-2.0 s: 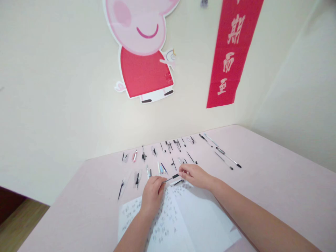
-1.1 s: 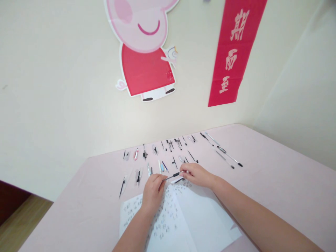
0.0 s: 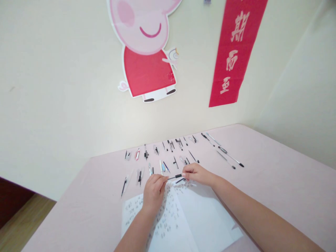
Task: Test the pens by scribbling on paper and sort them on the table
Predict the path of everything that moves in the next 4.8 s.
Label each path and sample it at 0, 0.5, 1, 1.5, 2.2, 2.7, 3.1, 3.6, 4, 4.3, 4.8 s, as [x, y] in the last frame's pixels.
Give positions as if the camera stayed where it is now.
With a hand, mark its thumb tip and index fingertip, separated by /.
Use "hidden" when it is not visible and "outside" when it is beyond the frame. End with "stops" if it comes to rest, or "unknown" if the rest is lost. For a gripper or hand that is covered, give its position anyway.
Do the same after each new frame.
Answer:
clear pen with black grip: [178, 176] [177, 172] [166, 177] [181, 173] [197, 171] [193, 179] stops
left hand: [165, 180]/[169, 179] [164, 181]/[168, 177] [166, 181]/[168, 177] [172, 185]/[173, 179] [168, 192]/[178, 190] [169, 194]/[182, 192] stops
right hand: [181, 175]/[186, 181] [182, 173]/[180, 169] [180, 176]/[172, 168] [186, 167]/[181, 164] [184, 182]/[186, 183] [185, 190]/[184, 190] [187, 189]/[185, 190] stops

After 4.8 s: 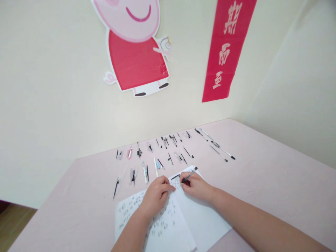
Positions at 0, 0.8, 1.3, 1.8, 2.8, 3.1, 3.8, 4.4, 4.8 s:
clear pen with black grip: [189, 176] [196, 182] [191, 190] [184, 192] [184, 192] [188, 188] [190, 171] [186, 172] [182, 172]
clear pen cap with black clip: [175, 176] [175, 176] [176, 177] [175, 178] [173, 180] [170, 178] [168, 178] [170, 179] [166, 180]
left hand: [164, 192]/[177, 189] [164, 192]/[178, 190] [164, 192]/[177, 190] [163, 192]/[176, 189] [172, 186]/[174, 179] [168, 184]/[172, 178] [166, 181]/[169, 179] stops
right hand: [184, 185]/[181, 187] [182, 171]/[179, 174] [181, 178]/[175, 175] [181, 178]/[174, 175] [177, 184]/[175, 179] [175, 180]/[172, 174] [178, 174]/[181, 174] [176, 178]/[177, 177] [179, 170]/[177, 169]

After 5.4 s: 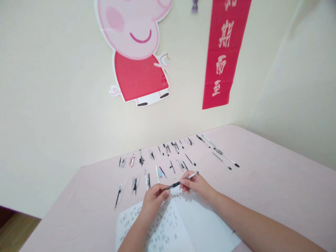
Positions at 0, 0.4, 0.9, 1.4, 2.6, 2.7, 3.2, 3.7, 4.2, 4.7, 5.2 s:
clear pen with black grip: [183, 181] [182, 180] [183, 180] [182, 179] [174, 179] [174, 179] [169, 183] [170, 175] [190, 149] [198, 143] [195, 142]
clear pen cap with black clip: [169, 188] [168, 188] [169, 188] [169, 187] [159, 186] [159, 185] [154, 182] [158, 169] [184, 139] [195, 137] [192, 138]
left hand: [169, 191]/[170, 191] [168, 191]/[170, 190] [168, 191]/[171, 190] [170, 190]/[172, 189] [165, 186]/[164, 187] [165, 185]/[164, 186] [159, 181]/[159, 185] [164, 185]/[164, 186] [167, 195]/[169, 197] [166, 197]/[169, 198] [166, 198]/[168, 199]
right hand: [181, 181]/[183, 181] [181, 181]/[183, 182] [181, 180]/[184, 182] [181, 179]/[183, 182] [184, 176]/[184, 171] [184, 176]/[184, 173] [183, 185]/[180, 186] [184, 182]/[183, 183] [199, 156]/[199, 159] [205, 148]/[205, 149] [204, 146]/[203, 147]

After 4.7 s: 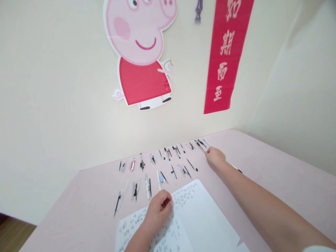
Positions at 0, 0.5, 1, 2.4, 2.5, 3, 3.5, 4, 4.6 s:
thin black ink refill: [191, 145] [191, 145] [191, 145] [192, 152] stops
transparent pen barrel: [188, 146] [188, 146] [188, 146] [193, 155] [194, 157] [195, 158] [196, 159] [197, 160] [199, 161]
right hand: [207, 153]/[207, 154] [205, 151]/[205, 151] [204, 151]/[205, 152] [198, 158]/[194, 156] [200, 161]/[196, 159] [196, 154]/[193, 153] [189, 149]/[188, 149] [198, 160]/[196, 158] [203, 160]/[197, 156]

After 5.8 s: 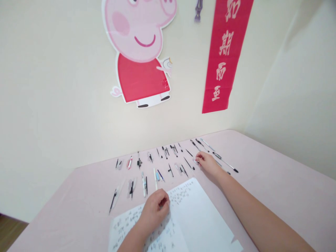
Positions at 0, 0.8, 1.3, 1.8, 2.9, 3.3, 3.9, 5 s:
transparent pen barrel: [195, 160] [195, 159] [168, 187] [163, 187] [164, 187] [163, 187] [161, 187] [160, 188]
left hand: [165, 204]/[168, 206] [165, 197]/[167, 202] [164, 195]/[170, 186] [159, 191]/[162, 186] [162, 191]/[164, 187] [162, 192]/[165, 188] [161, 190]/[164, 187] [160, 190]/[162, 186]
right hand: [197, 158]/[194, 159] [198, 164]/[199, 167] [172, 195]/[172, 194] [175, 180]/[164, 181] [170, 182]/[169, 183] [169, 182]/[165, 185] [168, 181]/[163, 184] [203, 161]/[200, 162]

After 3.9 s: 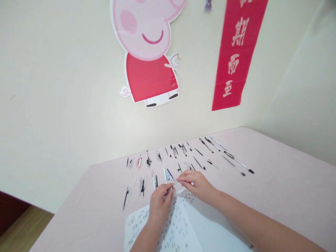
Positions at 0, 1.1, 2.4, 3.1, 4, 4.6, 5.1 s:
thin black ink refill: [199, 152] [199, 152] [199, 152] [199, 152] [199, 152] [202, 154] [203, 158]
small black pen part: [209, 162] [209, 162] [182, 182] [178, 186] hidden hidden hidden
right hand: [180, 181]/[174, 183] [214, 160]/[212, 161] [188, 182]/[184, 184] [182, 186]/[181, 185] [200, 162]/[196, 160] [201, 160]/[204, 162] [211, 161]/[207, 162]

